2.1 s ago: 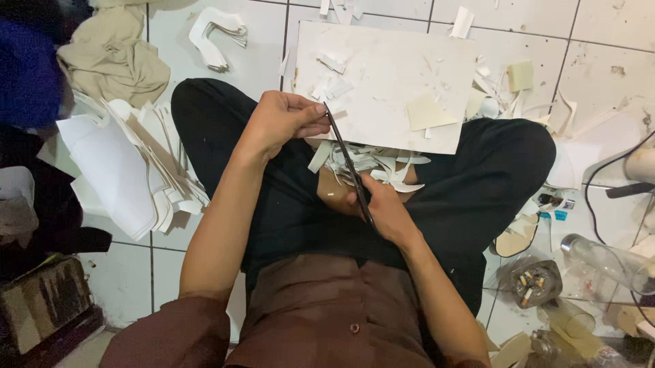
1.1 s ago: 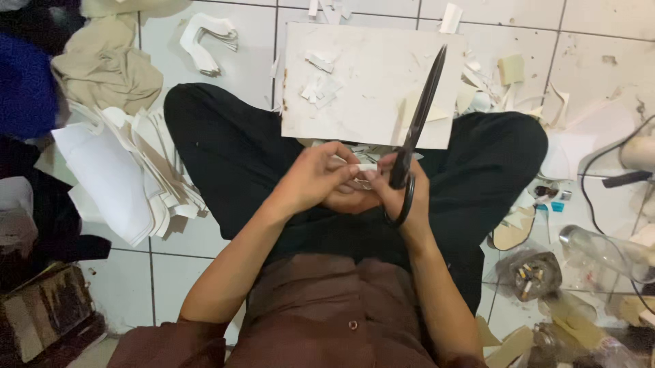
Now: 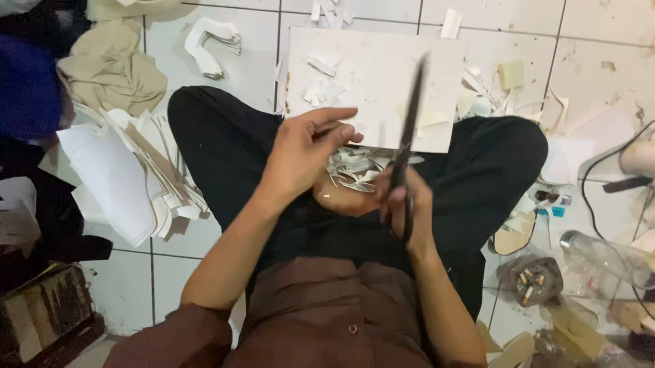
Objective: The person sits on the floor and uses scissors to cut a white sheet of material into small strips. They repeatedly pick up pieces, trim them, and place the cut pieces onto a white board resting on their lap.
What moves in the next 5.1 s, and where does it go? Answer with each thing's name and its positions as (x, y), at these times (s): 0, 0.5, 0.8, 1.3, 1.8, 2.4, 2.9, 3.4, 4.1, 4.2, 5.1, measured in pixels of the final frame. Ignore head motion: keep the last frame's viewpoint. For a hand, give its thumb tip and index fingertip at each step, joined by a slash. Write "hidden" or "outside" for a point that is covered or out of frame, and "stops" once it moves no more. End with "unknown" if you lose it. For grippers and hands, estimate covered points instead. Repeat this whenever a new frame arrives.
large black scissors: (406, 148) (382, 192) (388, 189) (405, 189) (420, 194) (445, 197) (481, 153) (514, 149) (499, 148) (516, 150) (407, 187)
off-white sheet piece: (430, 114) (430, 114) (430, 114) (430, 114) (430, 114) (422, 127) (405, 180) (418, 174) (393, 180) (407, 163) (401, 111)
small white strip: (348, 123) (368, 124) (376, 123) (380, 128) (314, 95) hidden hidden hidden hidden hidden hidden
left hand: (353, 131)/(360, 115) (362, 123)/(367, 124) (372, 122)/(376, 122) (381, 122)/(382, 123) (313, 94)/(311, 66) (406, 141)/(411, 123) (399, 169)/(418, 173) (398, 178)/(396, 157) (376, 152)/(389, 106) (376, 145)/(369, 124) (408, 134)/(404, 110)
right hand: (400, 192)/(375, 183) (375, 223)/(379, 217) (380, 222)/(383, 220) (391, 214)/(402, 226) (412, 206)/(406, 223) (445, 213)/(412, 219) (406, 189)/(425, 178) (421, 184)/(443, 180) (413, 186)/(432, 181) (424, 176)/(441, 175) (395, 230)/(381, 208)

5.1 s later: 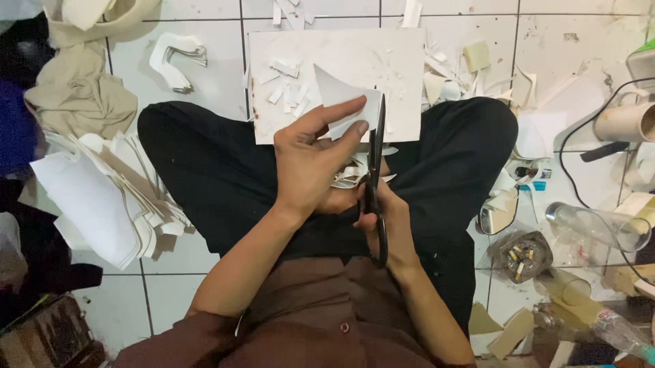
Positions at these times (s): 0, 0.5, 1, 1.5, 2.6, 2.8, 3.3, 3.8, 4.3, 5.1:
large black scissors: (375, 178) (379, 179) (442, 145) (493, 134) (377, 183) (376, 183) (375, 180) (369, 188) stops
off-white sheet piece: (348, 104) (352, 107) (370, 175) (385, 140) (392, 120) (392, 118) (393, 118) (374, 105) stops
left hand: (362, 126)/(355, 103) (368, 130)/(360, 103) (348, 184)/(399, 138) (363, 154)/(361, 130) (371, 133)/(367, 105) (371, 133)/(368, 106) (372, 133)/(368, 107) (340, 122)/(348, 115) (343, 126)/(347, 123) (342, 129)/(347, 129)
right hand: (364, 222)/(355, 202) (367, 225)/(364, 213) (388, 181)/(387, 173) (394, 144)/(419, 141) (367, 221)/(359, 213) (363, 214)/(359, 218) (359, 202)/(362, 217) (358, 221)/(369, 217) (359, 217)/(371, 212) (363, 222)/(377, 222)

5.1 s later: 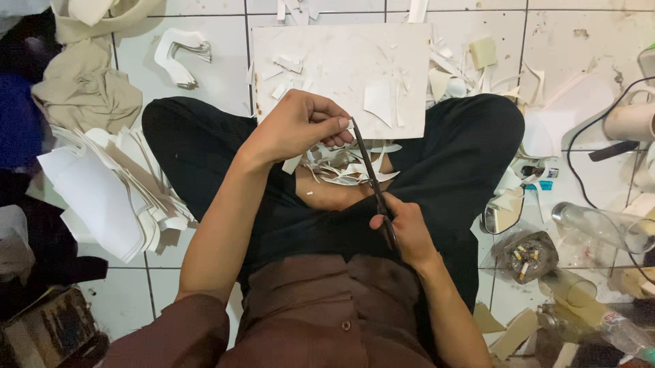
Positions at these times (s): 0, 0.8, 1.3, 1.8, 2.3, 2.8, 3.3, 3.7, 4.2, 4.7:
large black scissors: (376, 187) (484, 135) (375, 168) (376, 167) (371, 172) (410, 171) (426, 179) (419, 178) (478, 117) (370, 200)
off-white sheet piece: (380, 102) (380, 102) (380, 102) (380, 102) (380, 102) (380, 102) (380, 102) (377, 110) (389, 149) (364, 88)
small white strip: (349, 125) (389, 149) (349, 97) (360, 93) (351, 105) (326, 133) (295, 92) hidden hidden hidden
left hand: (346, 123)/(351, 124) (379, 146)/(371, 140) (350, 96)/(350, 96) (366, 94)/(366, 94) (358, 104)/(358, 105) (332, 136)/(337, 128) (311, 95)/(280, 71) (365, 106)/(366, 94) (371, 158)/(359, 135) (346, 106)/(337, 74)
right hand: (365, 219)/(380, 218) (393, 151)/(413, 148) (364, 210)/(359, 190) (360, 203)/(368, 201) (360, 203)/(364, 200) (401, 180)/(389, 200) (421, 190)/(399, 206) (407, 194)/(394, 208) (401, 157)/(424, 151) (356, 236)/(355, 213)

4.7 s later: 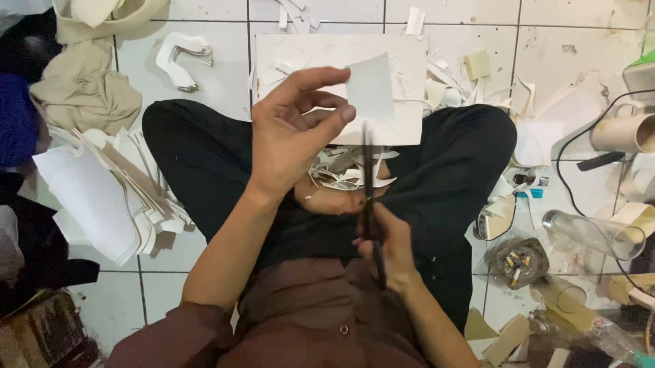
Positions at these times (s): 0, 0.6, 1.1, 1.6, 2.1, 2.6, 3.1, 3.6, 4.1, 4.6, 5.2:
large black scissors: (369, 202) (374, 190) (375, 190) (384, 184) (386, 187) (378, 195) (378, 193) (404, 184) (384, 183) (384, 179) (409, 176)
off-white sheet piece: (370, 92) (389, 125) (388, 126) (402, 133) (394, 128) stops
small white strip: hidden hidden hidden hidden (356, 116) (357, 130) (363, 134) (366, 124) (374, 117) (375, 114) (304, 98)
left hand: (350, 110)/(342, 79) (367, 140)/(361, 110) (367, 143)/(362, 112) (380, 152)/(380, 119) (353, 123)/(361, 107) (353, 130)/(359, 129) (362, 129)/(367, 130) (363, 109)/(359, 103) (370, 112)/(367, 103) (374, 110)/(370, 106) (294, 98)/(299, 93)
right hand: (355, 238)/(353, 216) (362, 231)/(354, 209) (366, 230)/(359, 214) (371, 224)/(365, 214) (372, 219)/(375, 221) (370, 238)/(377, 224) (369, 229)/(379, 222) (388, 219)/(386, 219) (374, 219)/(367, 208) (368, 214)/(371, 208) (387, 197)/(390, 206)

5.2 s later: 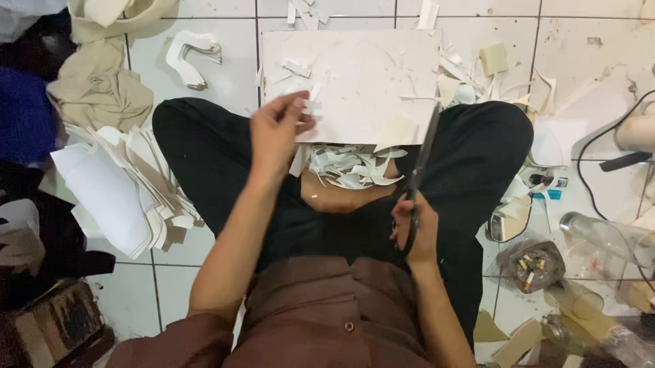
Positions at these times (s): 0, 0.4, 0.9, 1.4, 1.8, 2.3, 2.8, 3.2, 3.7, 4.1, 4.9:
large black scissors: (417, 179) (433, 186) (426, 186) (415, 173) (450, 140) (454, 152) (375, 195) (380, 191) (382, 190) (386, 193) (391, 202)
off-white sheet piece: (396, 133) (396, 133) (393, 131) (397, 138) (385, 169) (361, 115) (379, 103) (387, 101) (391, 101) (400, 136) hidden
left hand: (299, 99)/(305, 94) (303, 97)/(290, 77) (390, 141)/(386, 119) (402, 142)/(394, 117) (360, 169)/(366, 163) (357, 142)/(347, 115) (365, 131)/(369, 109) (370, 137)/(371, 110) (375, 138)/(376, 111) (380, 145)/(382, 118) (356, 127)/(368, 118)
right hand: (394, 199)/(396, 208) (418, 200)/(415, 217) (413, 197)/(402, 216) (408, 190)/(391, 203) (382, 177)/(393, 168) (440, 209)/(404, 176) (365, 245)/(355, 207) (354, 217)/(363, 214) (366, 233)/(369, 229) (371, 241)/(367, 225) (377, 244)/(382, 225)

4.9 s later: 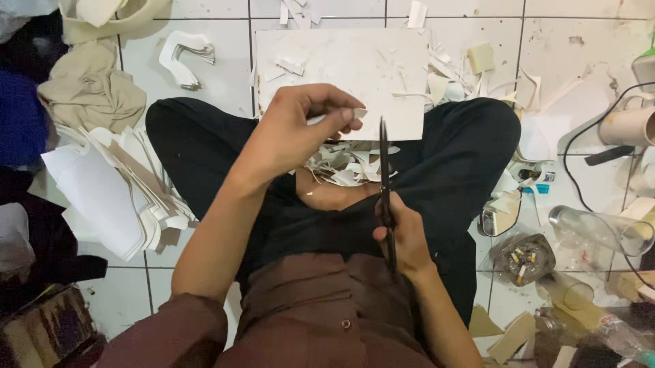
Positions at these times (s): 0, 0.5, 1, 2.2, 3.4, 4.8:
large black scissors: (386, 194) (393, 194) (423, 181) (402, 165) (403, 172) (464, 117)
off-white sheet piece: hidden hidden hidden hidden (351, 108) (380, 152)
small white strip: (358, 113) (387, 126) (394, 118) (341, 97) (285, 86) hidden
left hand: (349, 116)/(361, 108) (383, 128)/(386, 123) (386, 114)/(384, 106) (349, 97)/(352, 83) (292, 84)/(284, 77) (363, 160)/(366, 139)
right hand: (373, 234)/(377, 218) (380, 231)/(385, 220) (412, 222)/(394, 209) (386, 185)/(370, 179) (391, 189)/(388, 208) (382, 157)/(398, 150)

